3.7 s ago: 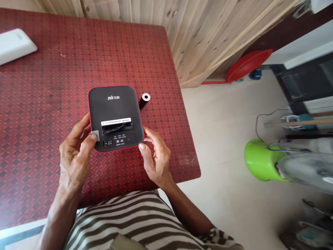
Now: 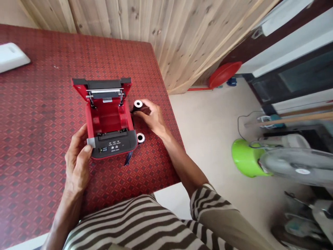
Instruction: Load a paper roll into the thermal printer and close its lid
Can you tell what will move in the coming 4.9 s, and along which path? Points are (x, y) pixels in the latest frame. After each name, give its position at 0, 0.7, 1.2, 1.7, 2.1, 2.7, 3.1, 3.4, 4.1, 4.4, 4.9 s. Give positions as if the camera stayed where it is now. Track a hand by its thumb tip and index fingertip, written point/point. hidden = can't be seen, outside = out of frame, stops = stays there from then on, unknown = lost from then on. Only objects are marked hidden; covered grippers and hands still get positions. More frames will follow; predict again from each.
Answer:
black and red thermal printer: hidden (106, 122) (104, 122) (107, 124) (107, 123) (109, 125) (110, 126) (110, 126) (111, 126) (111, 127) (109, 121)
black paper roll with narrow core: (137, 106) (106, 122) (104, 121) (105, 122) stops
right hand: (132, 112)/(133, 105) (111, 123)/(106, 123) (111, 117)/(107, 121) (111, 119)/(109, 123) (114, 140)/(108, 142) (124, 143)/(117, 147) (126, 142)/(117, 145) (126, 143)/(117, 144) (144, 138)/(139, 137) (144, 136)/(138, 136) (110, 118)/(104, 118)

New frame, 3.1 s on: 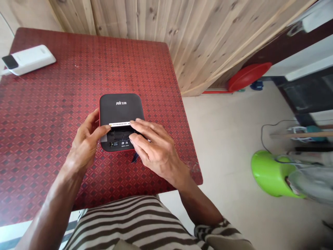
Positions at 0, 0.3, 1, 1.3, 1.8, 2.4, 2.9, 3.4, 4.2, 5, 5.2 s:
black paper roll with narrow core: (119, 119) (119, 119) (119, 119) (119, 119) (119, 119) (114, 116) (156, 94) (149, 107) stops
black paper roll with wide core: (150, 137) (150, 137) (150, 137) (150, 137) (150, 137) (150, 137) (150, 137) (150, 137) (158, 125) (117, 120) (116, 119)
left hand: (113, 124)/(110, 109) (111, 125)/(108, 109) (104, 133)/(102, 119) (105, 133)/(103, 119) (111, 141)/(102, 118) (119, 145)/(102, 117) stops
right hand: (136, 139)/(127, 141) (136, 139)/(127, 139) (155, 136)/(149, 134) (154, 135)/(149, 133) (122, 114)/(116, 115) (120, 112)/(114, 113) (149, 102)/(154, 93) (141, 111)/(146, 105) (150, 133)/(149, 123) (118, 111)/(116, 117) (119, 113)/(114, 119)

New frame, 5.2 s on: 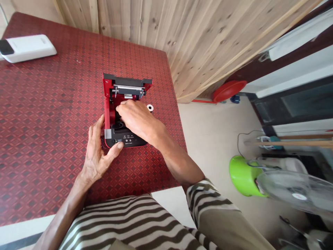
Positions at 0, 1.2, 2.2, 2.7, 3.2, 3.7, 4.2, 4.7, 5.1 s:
black paper roll with wide core: (119, 117) (132, 119) (132, 119) (132, 119) (132, 119) (132, 119) (132, 119) (120, 115) (123, 118)
right hand: (122, 111)/(116, 117) (130, 134)/(129, 139) (137, 134)/(131, 138) (135, 135)/(132, 136) (151, 137)/(149, 131) (153, 140)/(148, 136) (152, 140)/(148, 134) (121, 111)/(117, 114) (125, 120)/(121, 117)

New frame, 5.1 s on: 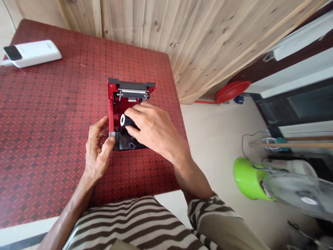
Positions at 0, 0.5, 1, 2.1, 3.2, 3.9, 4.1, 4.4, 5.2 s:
black paper roll with narrow core: (154, 111) (154, 111) (154, 111) (125, 120) (131, 119) stops
black paper roll with wide core: (127, 121) (156, 135) (151, 134) stops
right hand: (128, 123)/(125, 120) (152, 140)/(151, 132) (156, 122)/(156, 112) (128, 118)/(122, 121) (138, 135)/(132, 137) (144, 138)/(137, 141) (143, 139)/(137, 140) (151, 142)/(147, 142) (161, 139)/(156, 138)

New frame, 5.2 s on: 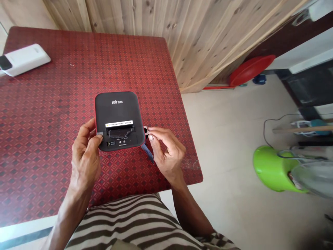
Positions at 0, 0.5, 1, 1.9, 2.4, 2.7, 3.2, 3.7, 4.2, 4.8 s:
black paper roll with narrow core: (115, 117) (115, 117) (110, 117) (142, 108) stops
black paper roll with wide core: (146, 131) (146, 131) (146, 131) (146, 131) (145, 131) (159, 128) (111, 115) (113, 117) (116, 121) (116, 121)
left hand: (102, 133)/(100, 119) (100, 134)/(98, 121) (100, 135)/(98, 121) (99, 135)/(97, 120) (99, 135)/(98, 119) (99, 135)/(98, 119) (100, 136)/(99, 121) (101, 136)/(100, 120) (89, 123)/(89, 109) (95, 103)/(91, 92)
right hand: (152, 136)/(146, 135) (118, 115)/(114, 115) (117, 115)/(113, 115) (139, 113)/(138, 105) (145, 137)/(141, 127) (151, 136)/(148, 125) (119, 114)/(114, 115) (121, 113)/(112, 117) (123, 133)/(116, 136) (128, 137)/(122, 140)

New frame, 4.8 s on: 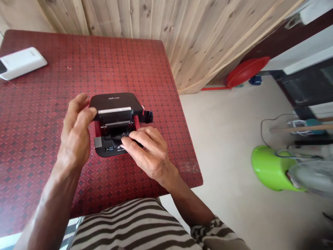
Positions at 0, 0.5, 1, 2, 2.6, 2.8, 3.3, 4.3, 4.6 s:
left hand: (92, 107)/(89, 95) (103, 124)/(100, 112) unknown
right hand: (126, 141)/(120, 145) (130, 143)/(123, 142) (126, 143)/(122, 147) (139, 139)/(136, 135) (141, 135)/(134, 129) (143, 146)/(137, 148) (134, 156)/(129, 160) unknown

